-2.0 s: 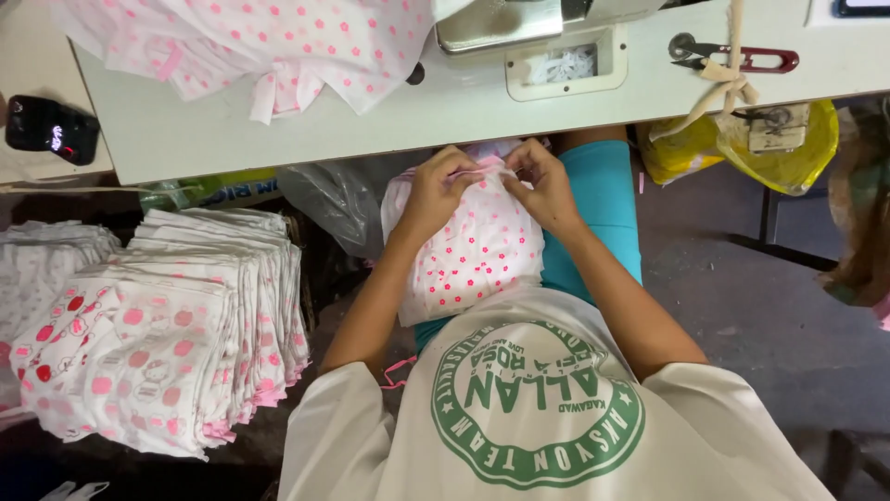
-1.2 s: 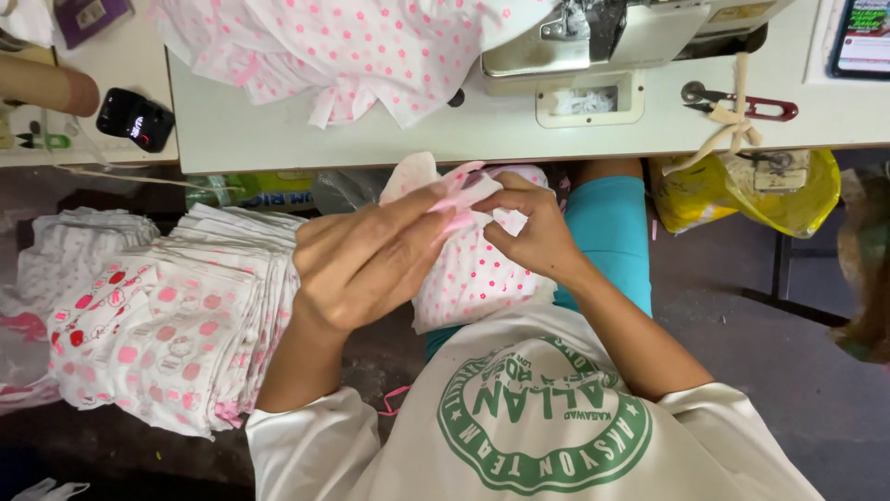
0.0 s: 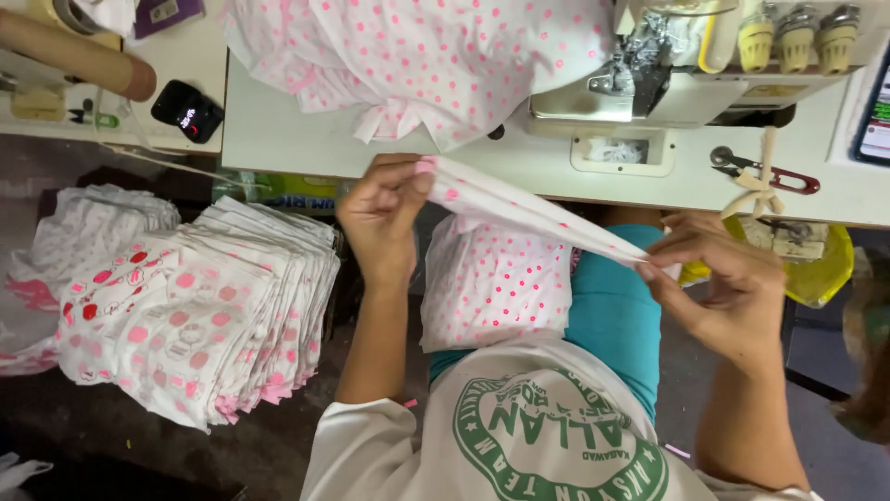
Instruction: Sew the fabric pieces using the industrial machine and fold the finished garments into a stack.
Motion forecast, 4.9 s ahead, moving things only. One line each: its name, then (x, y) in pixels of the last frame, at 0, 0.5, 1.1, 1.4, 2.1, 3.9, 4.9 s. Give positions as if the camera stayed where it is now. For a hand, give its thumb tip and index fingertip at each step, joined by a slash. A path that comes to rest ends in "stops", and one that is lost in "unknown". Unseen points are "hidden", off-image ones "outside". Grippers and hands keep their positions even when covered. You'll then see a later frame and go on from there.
white pink-dotted garment piece: (521, 212) (625, 184) (608, 118) (618, 112) (568, 68) (464, 76) (448, 92)
left hand: (429, 175)/(425, 170) (616, 77)/(604, 47) (622, 136)/(622, 108) (592, 110)/(602, 94) (480, 89)/(454, 46) (419, 24)/(411, 29) (551, 233)/(549, 223)
right hand: (638, 265)/(649, 267) (643, 267)/(654, 263) (620, 173)/(617, 173) (612, 184)/(608, 187) (588, 188)/(584, 195) (634, 278)/(637, 304) (596, 360)/(581, 357)

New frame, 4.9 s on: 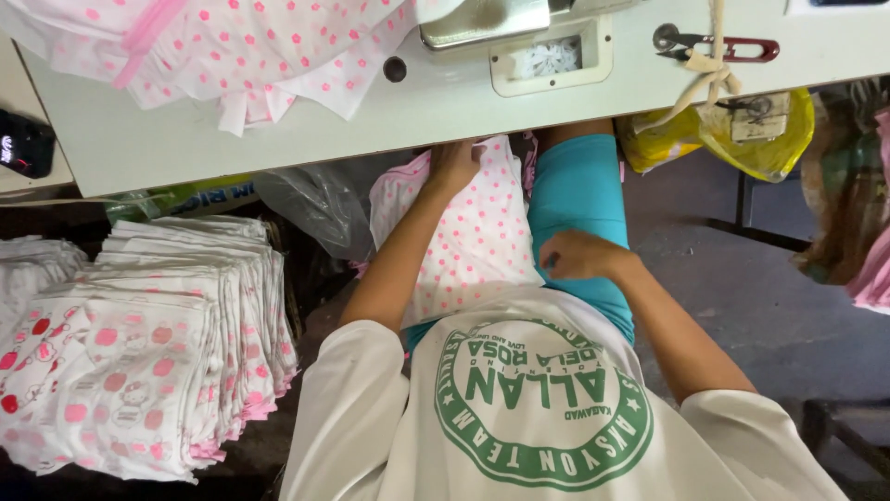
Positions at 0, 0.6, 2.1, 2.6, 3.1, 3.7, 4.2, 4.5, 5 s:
white pink-dotted garment piece: (470, 230) (444, 240) (449, 246) (447, 241) (344, 232) (462, 156) (462, 188) (456, 80) (454, 69)
left hand: (484, 148)/(479, 138) (480, 277)/(476, 267) (446, 223)/(461, 228) (451, 243)/(462, 222) (147, 228)/(148, 225) (295, 127)/(284, 119) outside/(286, 11) outside outside
right hand: (552, 273)/(538, 272) (476, 132)/(499, 107) (491, 237)/(475, 242) (450, 219)/(435, 200) (532, 257)/(517, 229) (613, 174)/(624, 168) (594, 258)/(618, 259) (539, 125)/(565, 100) (538, 45)/(535, 46)

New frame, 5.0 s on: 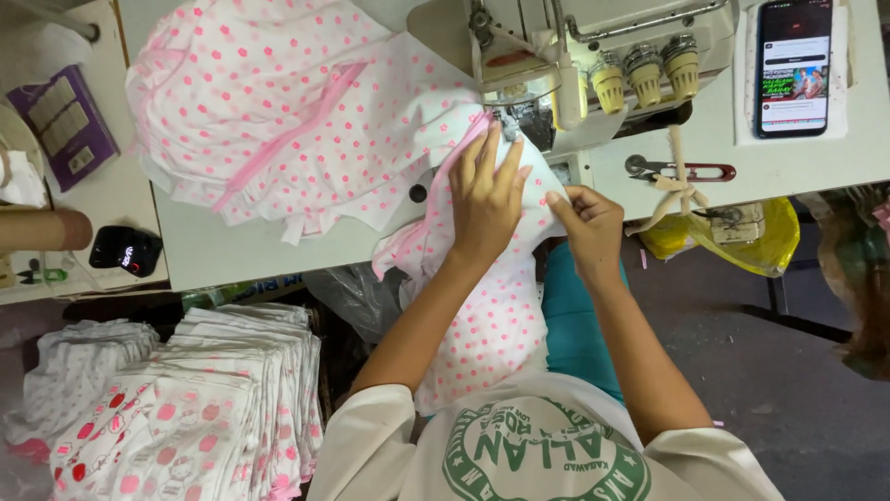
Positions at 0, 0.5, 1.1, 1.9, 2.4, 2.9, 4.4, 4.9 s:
white pink-dotted garment piece: (480, 209) (473, 184) (389, 175) (371, 151) (344, 166) (312, 183) stops
white pink-dotted garment piece: hidden hidden hidden (477, 321) (477, 321) (479, 321) (477, 320) (439, 301)
left hand: (527, 165)/(520, 139) (440, 105)/(423, 80) (494, 164)/(466, 124) (407, 52)/(364, 34) unknown
right hand: (548, 193)/(546, 193) (508, 182)/(523, 206) (522, 237)/(520, 237) (550, 187)/(564, 227) (579, 280)/(598, 314) (522, 375)/(517, 367) (501, 271)/(500, 264) (475, 305)/(465, 306)

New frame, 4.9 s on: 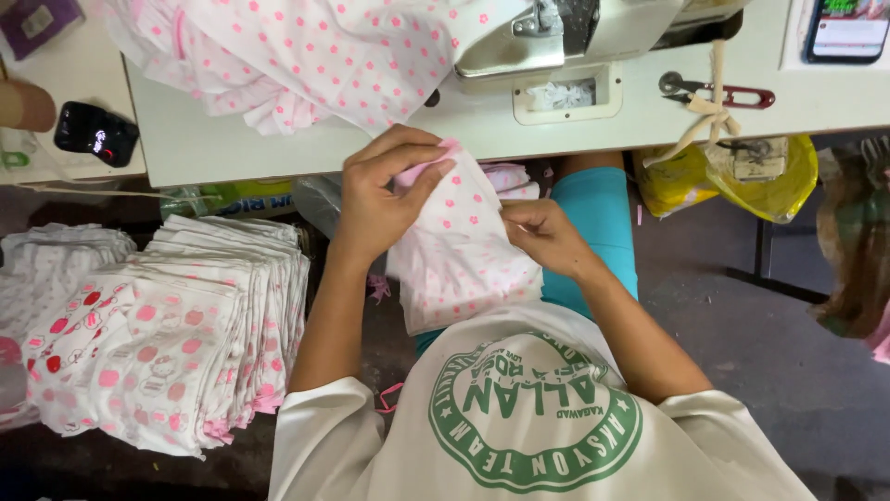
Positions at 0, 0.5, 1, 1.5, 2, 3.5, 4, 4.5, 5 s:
white pink-dotted garment piece: (452, 223) (380, 187) (434, 200) (460, 197) (514, 107) (435, 34) outside outside outside
left hand: (453, 162)/(451, 155) (328, 159)/(312, 152) (317, 165)/(308, 163) (368, 156)/(357, 149) (524, 37)/(516, 31) (513, 69)/(495, 12) outside outside outside
right hand: (490, 230)/(480, 230) (485, 215)/(487, 205) (557, 192)/(563, 195) (602, 224)/(620, 223) (571, 157)/(592, 137) (532, 140)/(530, 150) (548, 61)/(555, 93) (610, 113)/(618, 156) (618, 190)/(621, 219)

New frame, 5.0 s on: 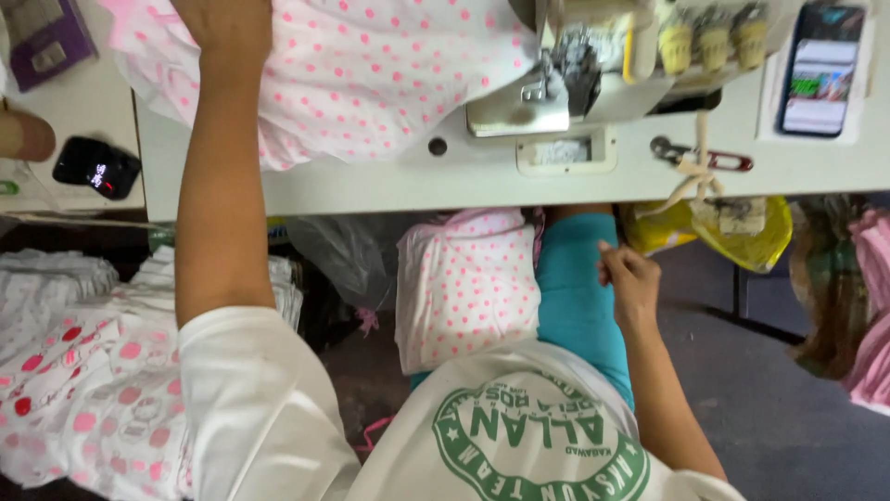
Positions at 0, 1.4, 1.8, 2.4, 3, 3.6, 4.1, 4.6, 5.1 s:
white pink-dotted garment piece: (362, 72) (353, 139) stops
white pink-dotted garment piece: (469, 285) (458, 305) (467, 301) (471, 298) (467, 263) (468, 239) (505, 269) (494, 174) (500, 171)
left hand: (367, 45)/(340, 41) (499, 321)/(505, 321) (509, 283)/(510, 281) (498, 252)/(495, 247) (460, 213)/(461, 204) (387, 227)/(380, 221) (433, 208)/(426, 207) (524, 122)/(522, 123) (527, 128)/(524, 113)
right hand: (601, 249)/(605, 275) (503, 245)/(504, 237) (520, 231)/(516, 225) (507, 247)/(510, 236) (495, 285)/(498, 285) (548, 270)/(555, 268) (576, 308)/(601, 306) (536, 185)/(546, 173) (555, 181)/(557, 178)

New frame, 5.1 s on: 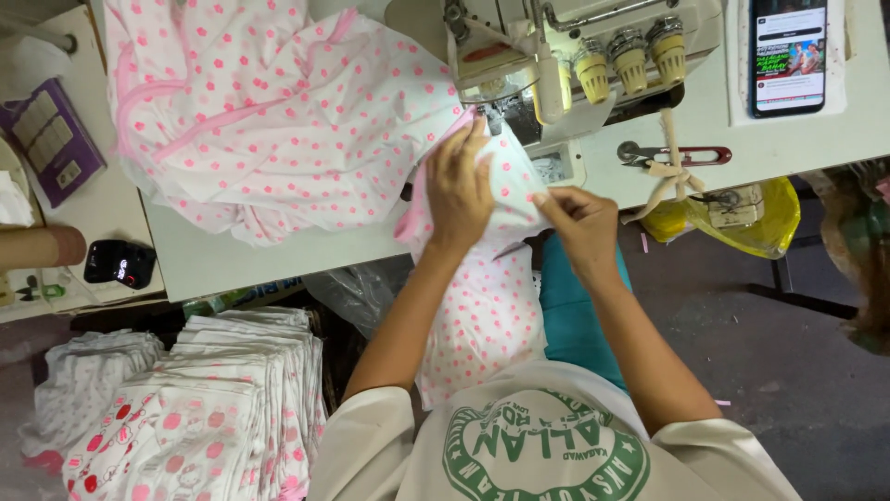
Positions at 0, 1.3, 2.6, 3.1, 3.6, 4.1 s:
white pink-dotted garment piece: (480, 192) (387, 134) (308, 160) (286, 167) stops
left hand: (491, 151)/(486, 135) (450, 95)/(428, 51) (344, 139)/(332, 117) (499, 239)/(504, 241) (488, 257)/(493, 260) (504, 303)/(507, 303)
right hand: (534, 196)/(536, 191) (501, 165)/(503, 176) (562, 288)/(566, 300) (561, 298)/(559, 295) (519, 225)/(523, 226) (502, 242)/(500, 228)

